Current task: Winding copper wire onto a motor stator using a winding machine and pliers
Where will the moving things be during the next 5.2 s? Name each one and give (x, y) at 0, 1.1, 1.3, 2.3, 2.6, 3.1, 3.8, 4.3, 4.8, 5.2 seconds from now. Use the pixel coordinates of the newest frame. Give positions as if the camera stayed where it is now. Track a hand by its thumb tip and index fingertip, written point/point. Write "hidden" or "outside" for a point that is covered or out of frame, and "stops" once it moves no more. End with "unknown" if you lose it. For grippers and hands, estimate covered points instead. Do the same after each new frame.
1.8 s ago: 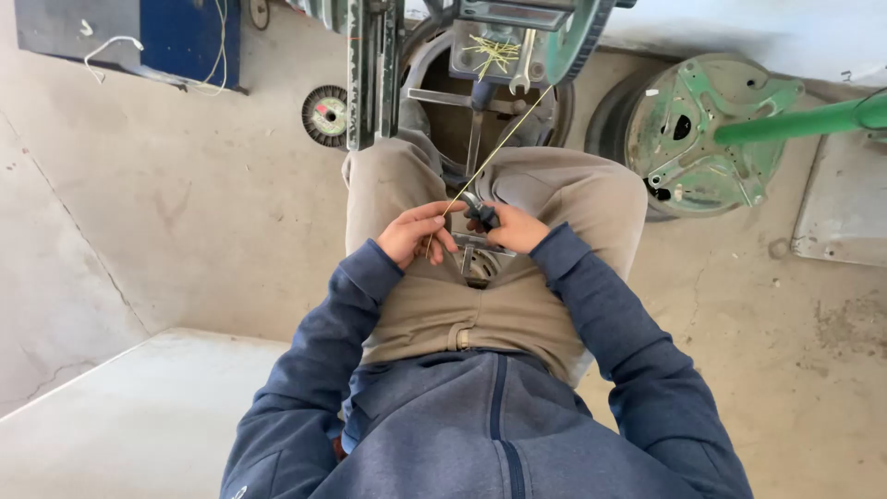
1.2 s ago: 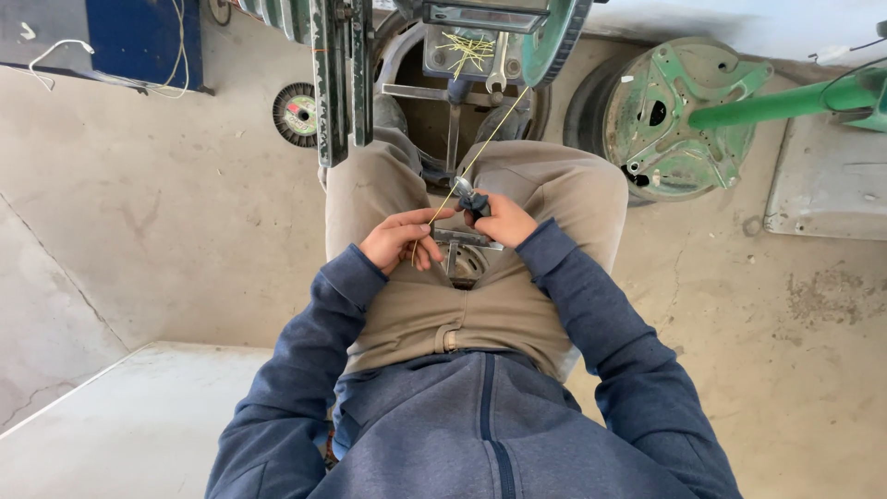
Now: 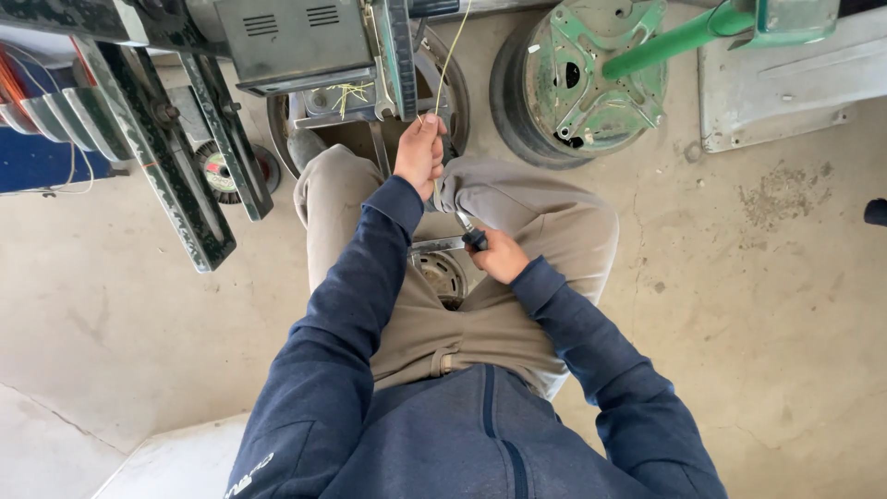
black-handled cutting pliers: (473, 236) (470, 143) (483, 128) hidden hidden hidden hidden hidden hidden hidden
long yellow tie wire: (446, 67) (464, 61) hidden hidden hidden hidden hidden hidden hidden hidden
short yellow tie wire: hidden hidden (455, 148) (467, 282) (465, 290) (477, 227) (394, 263) (332, 296) (376, 296) (417, 240)
left hand: (431, 117)/(444, 131) (448, 142)/(461, 143) (456, 158)/(467, 164) (467, 284)/(493, 270) (439, 279)/(449, 274) (476, 231)/(480, 219) (387, 258)/(391, 270) (318, 293)/(333, 306) (357, 282)/(378, 311) (403, 233)/(418, 254)
right hand: (476, 259)/(467, 248) (477, 171)/(468, 161) (482, 155)/(464, 127) (502, 9)/(517, 13) (503, 270)/(494, 260) (488, 216)/(492, 231) (397, 255)/(401, 267) (350, 289)/(361, 293) (398, 277)/(400, 288) (419, 245)/(421, 241)

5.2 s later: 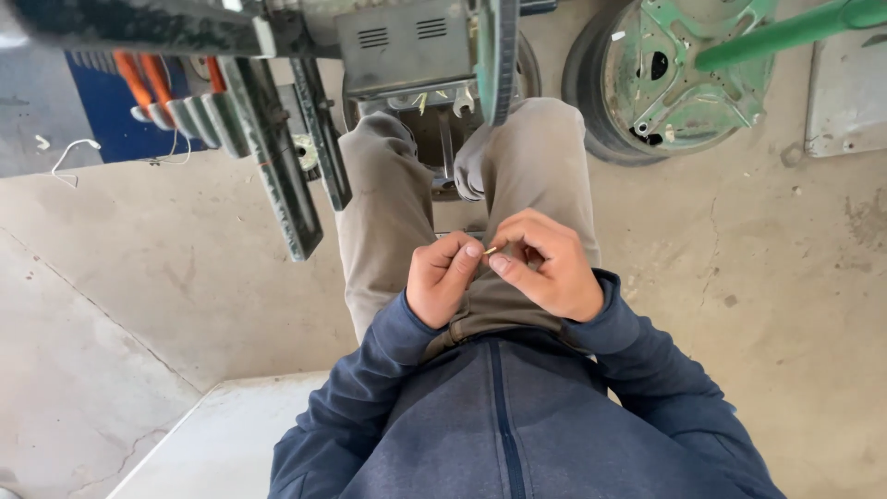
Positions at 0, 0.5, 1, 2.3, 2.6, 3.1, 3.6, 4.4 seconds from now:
short yellow tie wire: (491, 251) (548, 227) (532, 225) (464, 250) (468, 245) (467, 237) (486, 251) (503, 254)
left hand: (477, 242)/(489, 263) (544, 203)/(541, 245) (519, 211)/(525, 240) (453, 248)/(454, 247) (465, 252)/(463, 236) (465, 246)/(465, 242) (474, 315)/(475, 315) (493, 261)/(498, 224)
right hand: (493, 257)/(495, 252) (575, 215)/(577, 220) (539, 235)/(537, 226) (469, 245)/(475, 248) (474, 243)/(479, 247) (478, 241)/(484, 245) (497, 219)/(500, 225) (515, 244)/(519, 245)

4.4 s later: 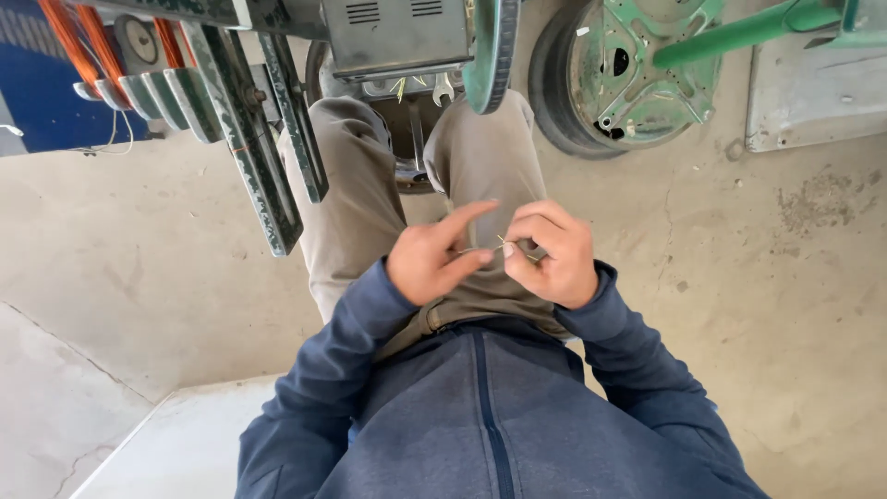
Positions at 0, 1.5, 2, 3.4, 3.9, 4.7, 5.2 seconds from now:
short yellow tie wire: (496, 245) (470, 236) outside outside outside (25, 5) (46, 1)
left hand: (486, 253)/(490, 215) (281, 280)/(290, 280) (64, 119)/(86, 130) outside/(78, 24) (127, 23)/(154, 38) (82, 11)/outside (60, 15)/(73, 7)
right hand: (508, 235)/(512, 236) (504, 235)/(491, 222) outside outside outside outside outside

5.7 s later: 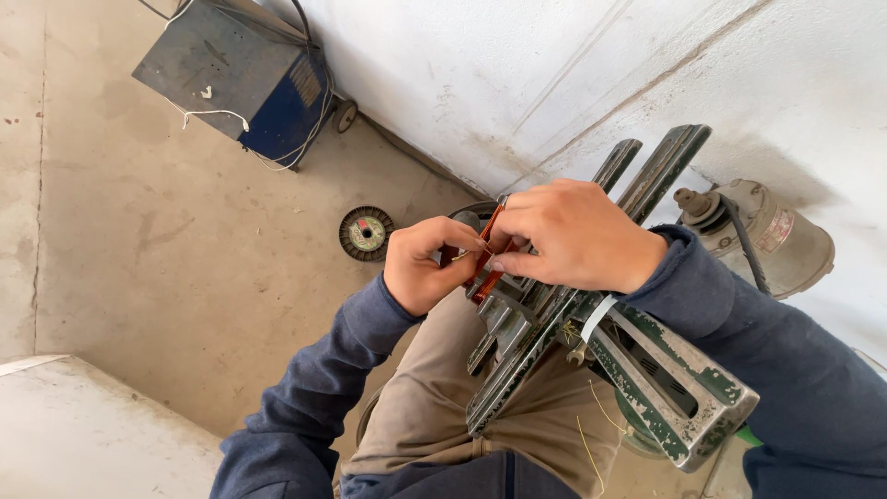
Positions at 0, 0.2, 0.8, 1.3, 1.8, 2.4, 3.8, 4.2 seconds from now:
short yellow tie wire: (488, 249) (493, 239) (485, 250) (501, 254) (486, 249) (479, 243) (452, 236) (452, 236)
metal winding form with copper coils: (554, 301) (554, 301) (554, 301) (554, 301) (554, 301) (554, 301) (563, 297) (538, 324)
left hand: (482, 248)/(483, 245) (481, 253)/(489, 254) (464, 238)/(461, 231) (497, 258)/(485, 239) (484, 257)/(479, 253) (476, 255)/(478, 263) (520, 445)/(523, 440) (515, 448)/(518, 450)
right hand: (493, 252)/(505, 249) (494, 245)/(494, 235) (526, 263)/(546, 268) (506, 252)/(533, 252) (491, 246)/(502, 241) (485, 241)/(486, 239) (799, 489)/(805, 475) outside

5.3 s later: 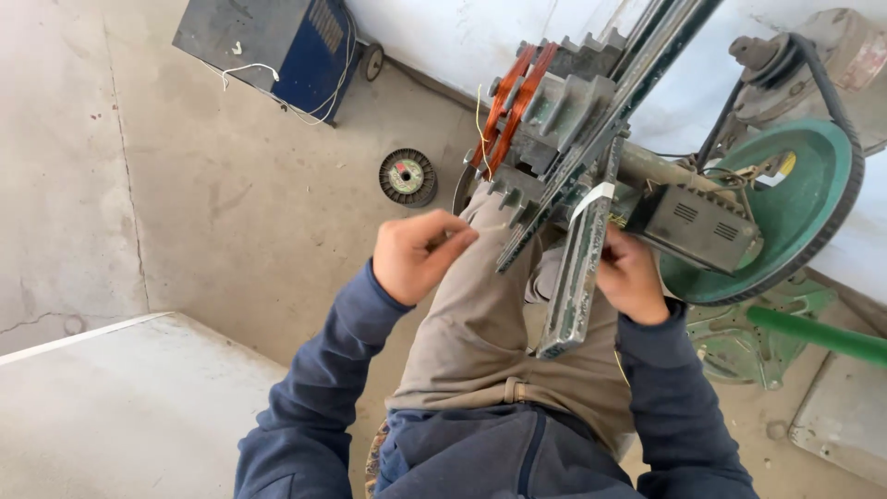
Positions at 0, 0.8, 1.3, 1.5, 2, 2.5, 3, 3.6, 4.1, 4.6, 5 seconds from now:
short yellow tie wire: hidden (483, 179) (510, 170) (528, 155) (531, 153) (532, 154) (538, 161) (528, 177) (522, 161) (522, 184) (528, 168)
left hand: (480, 237)/(478, 237) (491, 132)/(478, 144) (525, 176)/(511, 176) (527, 159)/(518, 160) (506, 162)/(503, 172) (502, 159)/(495, 169) (487, 166)/(494, 160) (492, 167)/(495, 170) (491, 157)/(487, 156) (479, 170)/(486, 169) (479, 171)/(493, 171)
right hand: (580, 247)/(574, 242) (542, 155)/(512, 148) (529, 170)/(520, 172) (532, 173)/(527, 179) (594, 351)/(571, 326) (517, 110)/(545, 145) (519, 163)/(555, 156) (507, 158)/(493, 138) (502, 149)/(528, 154) (484, 142)/(492, 143) (503, 147)/(525, 144)

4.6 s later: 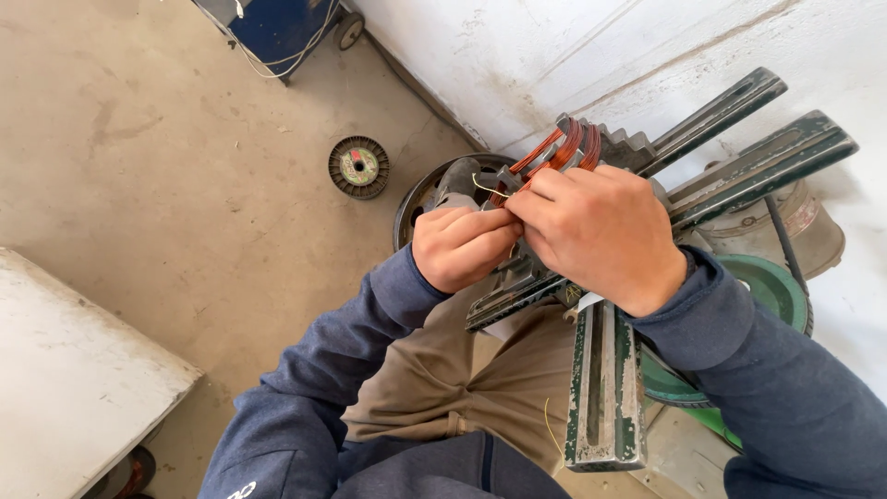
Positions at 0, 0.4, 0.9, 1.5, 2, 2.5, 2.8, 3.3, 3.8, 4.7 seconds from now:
short yellow tie wire: (517, 238) (527, 225) (534, 210) (538, 221) (529, 211) (523, 227) (526, 221) (516, 227) (508, 225) (505, 216)
left hand: (509, 235)/(513, 233) (507, 236)/(518, 237) (492, 228)/(498, 246) (521, 220)/(524, 200) (513, 217)/(497, 199) (513, 227)/(527, 223) (511, 226)/(517, 226) (506, 225)/(514, 223) (503, 230)/(506, 229) (500, 240)/(515, 239)
right hand: (521, 207)/(530, 212) (539, 219)/(565, 225) (551, 185)/(577, 201) (550, 229)/(576, 238) (551, 209)/(566, 203) (515, 230)/(550, 232) (534, 214)/(544, 209) (525, 216)/(548, 221) (518, 195)/(529, 218) (541, 193)/(550, 225)

